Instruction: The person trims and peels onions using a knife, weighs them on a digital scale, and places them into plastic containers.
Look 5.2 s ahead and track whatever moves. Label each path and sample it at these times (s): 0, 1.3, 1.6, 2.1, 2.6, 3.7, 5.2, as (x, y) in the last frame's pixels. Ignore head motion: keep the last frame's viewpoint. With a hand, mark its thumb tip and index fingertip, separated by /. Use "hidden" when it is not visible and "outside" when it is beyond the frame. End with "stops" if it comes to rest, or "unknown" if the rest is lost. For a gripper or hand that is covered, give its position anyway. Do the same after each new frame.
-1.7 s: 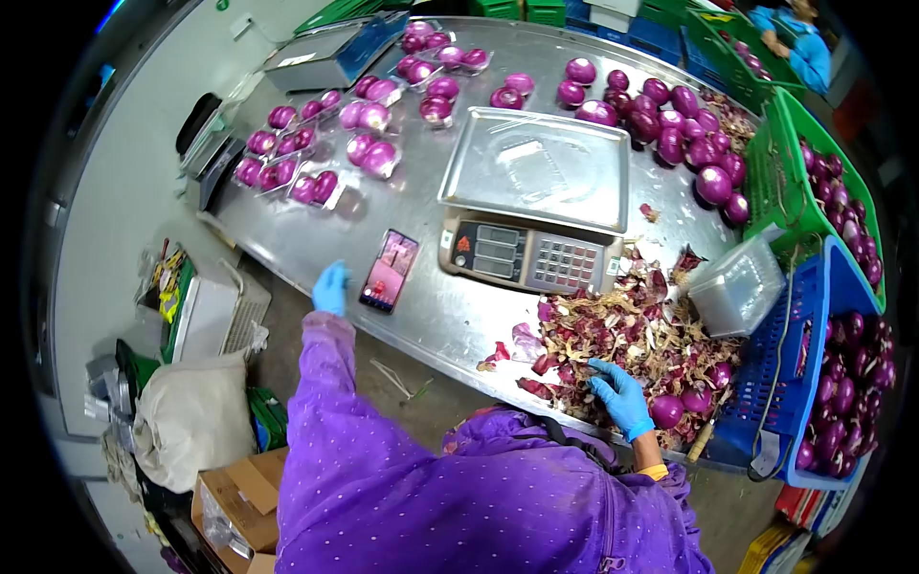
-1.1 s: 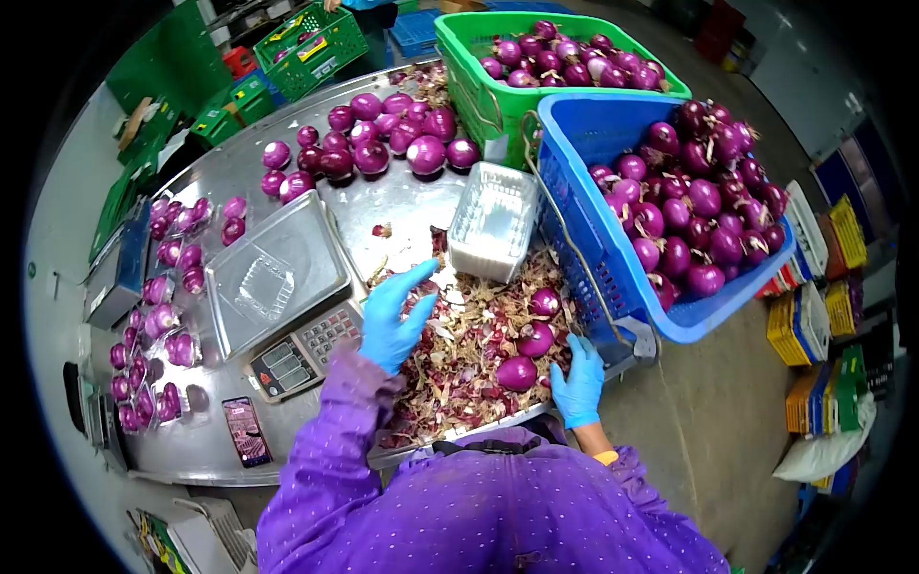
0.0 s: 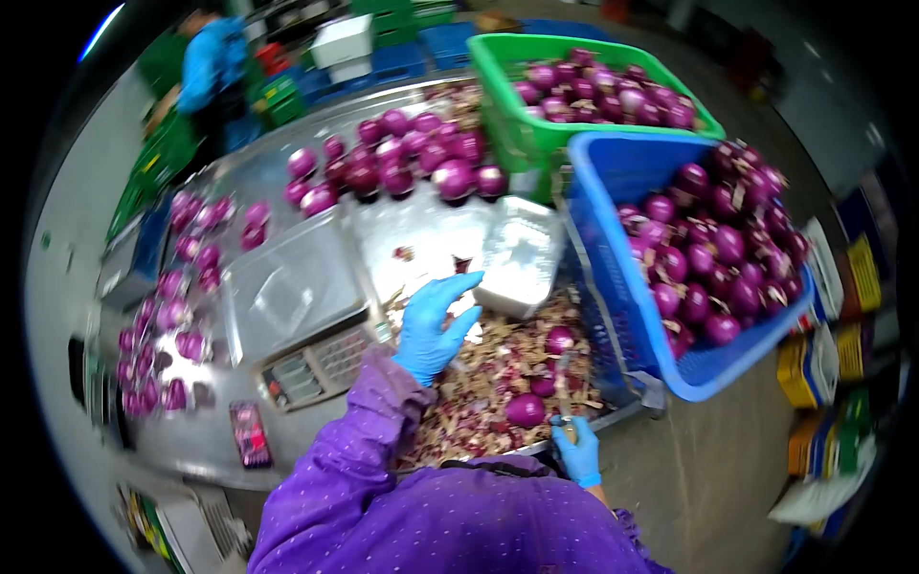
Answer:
wooden-handled knife: (564, 402) hidden hidden (550, 368) (511, 398) (499, 370) (506, 393)
large red onion: hidden (732, 241) (711, 212) (464, 371) (450, 413) (463, 390) (399, 395)
left hand: (476, 311)/(479, 276) (738, 263)/(731, 217) (730, 239)/(709, 183) (482, 391)/(446, 343) (477, 443)/(423, 385) (449, 406)/(448, 375) (415, 423)/(370, 361)
right hand: (553, 429)/(555, 423) (604, 415)/(600, 409) (599, 402)/(592, 394) (544, 388)/(541, 377) (508, 412)/(510, 402) (489, 414)/(490, 367) (497, 396)/(492, 387)

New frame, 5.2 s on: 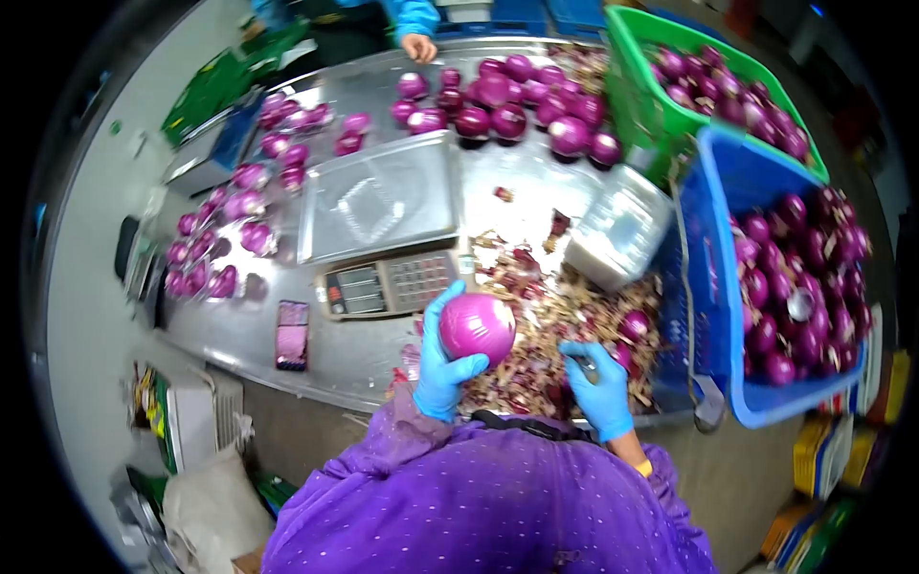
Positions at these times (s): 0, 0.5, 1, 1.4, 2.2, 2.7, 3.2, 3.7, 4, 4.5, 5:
wooden-handled knife: (579, 359) (545, 361) (557, 359) (582, 372) (575, 350) (542, 327) hidden hidden hidden hidden hidden
large red onion: (477, 329) (357, 193) (348, 186) (348, 186) (348, 186) (348, 186) (348, 186) (349, 183) (320, 172) (235, 190) (236, 189)
peeled red onion: (508, 122) (508, 122) (508, 122) (508, 122) (535, 121) (366, 204) (394, 241) (341, 201) (344, 201) (328, 198) (328, 198)
left hand: (490, 361)/(456, 286) (367, 214)/(353, 168) (506, 163)/(501, 119) (550, 135)/(551, 123) (541, 123)/(519, 100) (361, 192)/(344, 189) (403, 237)/(396, 221) (353, 203)/(355, 158) (315, 179)/(314, 147) (222, 198)/(221, 176) (225, 197)/(222, 178)
right hand: (569, 360)/(567, 348) (531, 376)/(529, 367) (542, 375)/(542, 366) (571, 376)/(571, 373) (566, 363)/(569, 361) (550, 354)/(564, 352) (376, 271)/(388, 180) (338, 222)/(345, 171) (341, 222)/(350, 175) (399, 166)/(405, 147) (381, 183)/(387, 154)

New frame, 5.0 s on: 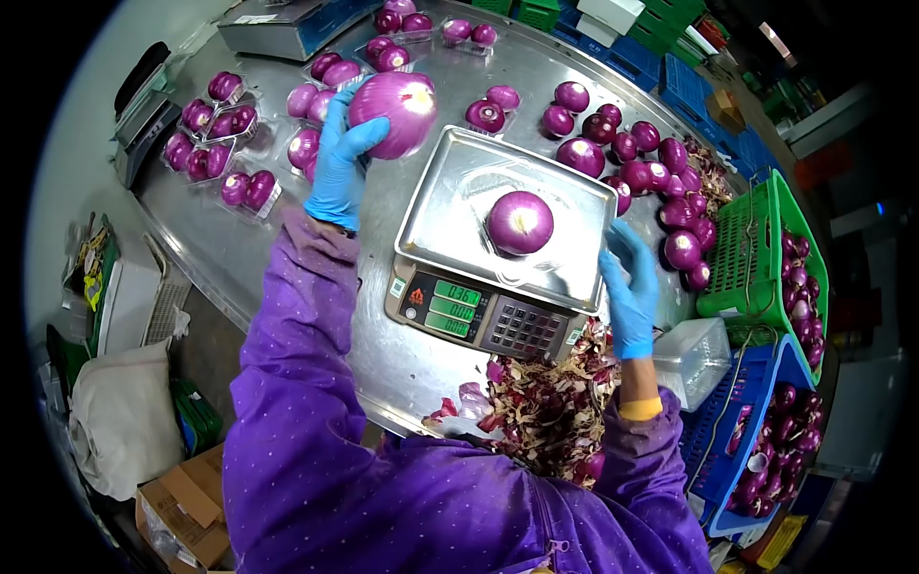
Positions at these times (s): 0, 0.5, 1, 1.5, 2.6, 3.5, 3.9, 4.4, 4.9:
large red onion: (392, 115) (489, 174) (514, 201) (506, 192) (328, 203) (350, 171) stops
peeled red onion: (520, 222) (513, 226) (528, 257) (526, 246) (293, 196) (314, 169) stops
clear plastic container: (513, 234) (501, 248) (513, 244) (518, 228) (315, 210) (333, 177) stops
left hand: (383, 124)/(372, 80) (498, 196)/(486, 138) (526, 212)/(538, 164) (515, 218)/(472, 174) (306, 184)/(270, 201) (340, 294)/(339, 268) (349, 262)/(353, 270) (359, 291)/(346, 281) (670, 386)/(702, 361)
right hand: (601, 255)/(618, 225) (501, 238)/(509, 205) (521, 269)/(527, 232) (541, 240)/(553, 223) (521, 288)/(523, 255) (565, 335)/(558, 310) (586, 359)/(578, 337) (615, 385)/(604, 364) (648, 438)/(646, 420)

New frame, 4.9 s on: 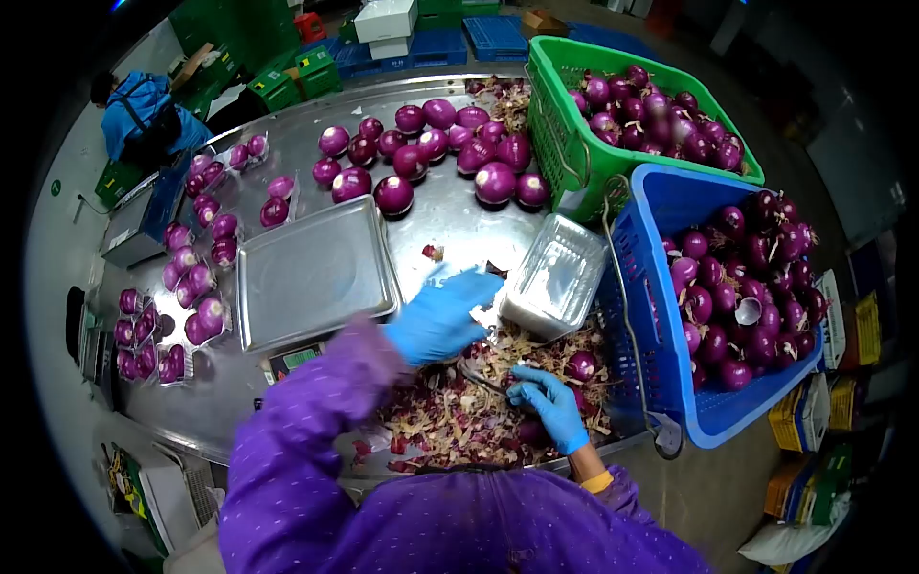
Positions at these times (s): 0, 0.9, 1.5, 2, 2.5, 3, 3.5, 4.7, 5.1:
wooden-handled knife: (485, 382) (513, 397) (518, 395) (559, 398) (581, 414) (556, 382) (491, 380) (545, 389) (482, 397)
clear plastic container: (557, 268) (396, 228) hidden hidden hidden (343, 291) stops
small red onion: hidden hidden hidden (732, 269) (746, 253) (505, 361) (486, 391) (471, 405) (472, 409)
left hand: (483, 329)/(499, 281) (403, 286)/(409, 279) (510, 290)/(525, 239) (723, 295)/(737, 267) (743, 275)/(747, 236) (526, 386)/(491, 330) (511, 416)/(472, 360) (467, 418)/(467, 372) (478, 431)/(455, 379)
right hand: (527, 387)/(517, 370) (540, 422)/(546, 402) (542, 425)/(547, 398) (564, 426)/(565, 393) (581, 427)/(575, 409) (558, 415)/(565, 400) (511, 412)/(516, 397) (529, 410)/(535, 393) (495, 420)/(501, 411)

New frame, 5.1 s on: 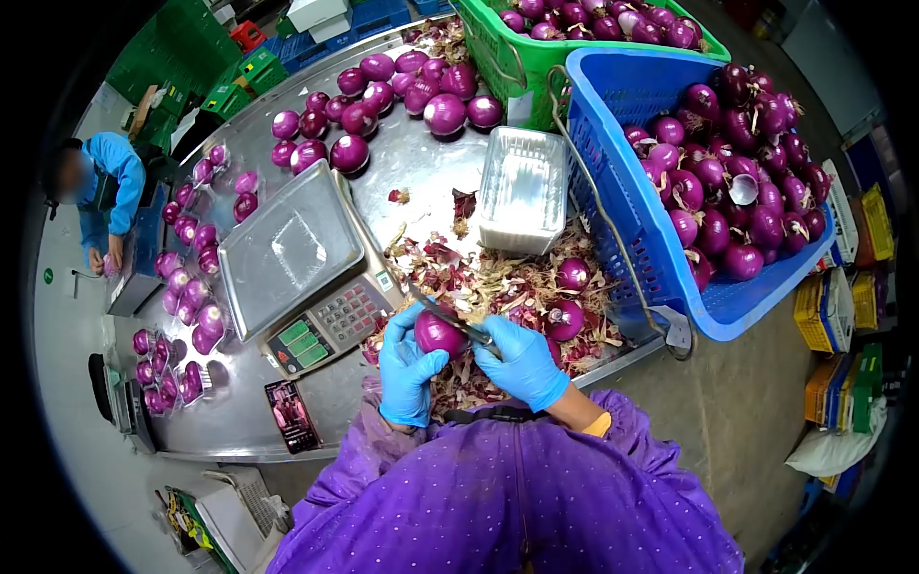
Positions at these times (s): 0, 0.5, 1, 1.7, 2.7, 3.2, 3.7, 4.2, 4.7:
wooden-handled knife: (457, 321) (496, 340) (506, 322) (546, 324) (428, 318) (474, 307) (487, 334) (433, 336) (505, 335)
small red onion: (441, 333) (275, 242) (293, 245) stops
medium red onion: hidden hidden (680, 228) (688, 229) (414, 333) (436, 346) (436, 336) (432, 349) (426, 353)
left hand: (447, 354)/(421, 306) (288, 247)/(266, 220) (371, 128)/(358, 87) (690, 237)/(697, 228) (430, 343)/(395, 311) (451, 377)/(430, 308) (438, 352)/(426, 317) (428, 358)/(420, 321) (430, 369)/(426, 327)
right hand: (476, 344)/(480, 332) (501, 357)/(508, 350) (519, 348)/(525, 345) (558, 341)/(557, 337) (455, 342)/(455, 329) (468, 332)/(452, 324) (461, 344)/(471, 311) (469, 355)/(468, 342) (507, 352)/(513, 345)

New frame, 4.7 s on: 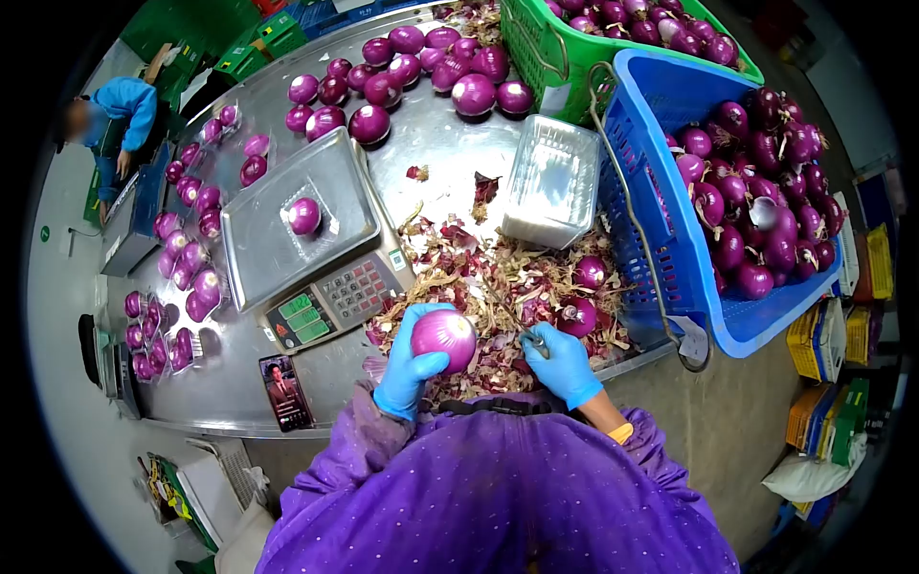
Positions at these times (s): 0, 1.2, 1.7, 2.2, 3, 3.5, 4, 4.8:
wooden-handled knife: (521, 329) (578, 350) (617, 365) (553, 355) hidden hidden hidden hidden
clear plastic container: (306, 218) (306, 218) (306, 218) (306, 218) (283, 231) (293, 223) (306, 222) (307, 218)
small red onion: (303, 215) (303, 215) (303, 215) (303, 215) (301, 220) (311, 216) (321, 207) (317, 196)
medium red onion: (444, 342) (287, 187) stops
dark red onion: (562, 345) (562, 345) (562, 351) (436, 324) (235, 235) (255, 227) (274, 237) (269, 242)
left hand: (449, 359)/(445, 314) (268, 194)/(263, 168) (550, 373)/(564, 330) (455, 352)/(410, 278) (262, 231)/(235, 224) (281, 225)/(251, 214) (286, 240)/(260, 220) (203, 286)/(189, 276)
right hand: (522, 346)/(528, 339) (561, 356)/(560, 348) (600, 371)/(599, 362) (540, 362)/(542, 353) (305, 236)/(289, 212) (307, 234)/(293, 203) (306, 218)/(318, 182) (346, 144)/(360, 137)

